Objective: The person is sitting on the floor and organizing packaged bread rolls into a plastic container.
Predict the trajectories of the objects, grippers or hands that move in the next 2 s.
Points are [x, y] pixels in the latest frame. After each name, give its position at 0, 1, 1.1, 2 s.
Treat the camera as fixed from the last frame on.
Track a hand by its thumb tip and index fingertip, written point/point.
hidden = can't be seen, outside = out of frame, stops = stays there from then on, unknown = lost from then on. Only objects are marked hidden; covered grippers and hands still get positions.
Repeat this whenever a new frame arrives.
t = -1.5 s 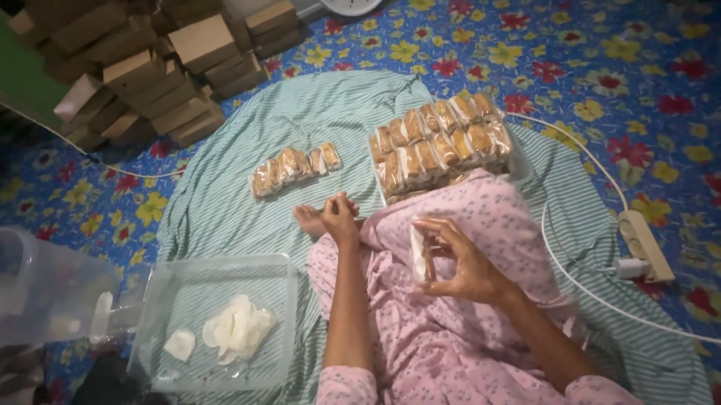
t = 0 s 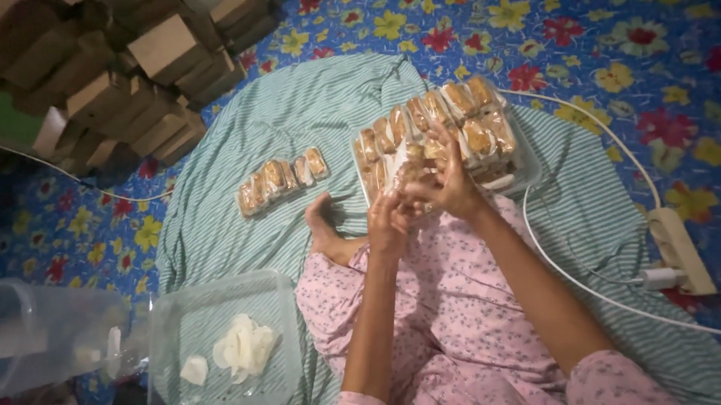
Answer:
plastic-wrapped bread roll: [408, 168] [431, 171] [430, 173] [421, 190]
left hand: [393, 192]/[395, 189] [427, 201]/[419, 192] [424, 201]/[416, 192] [411, 197]/[410, 188]
right hand: [407, 194]/[434, 124] [436, 155]/[429, 158] [434, 156]/[426, 158] [423, 176]/[414, 175]

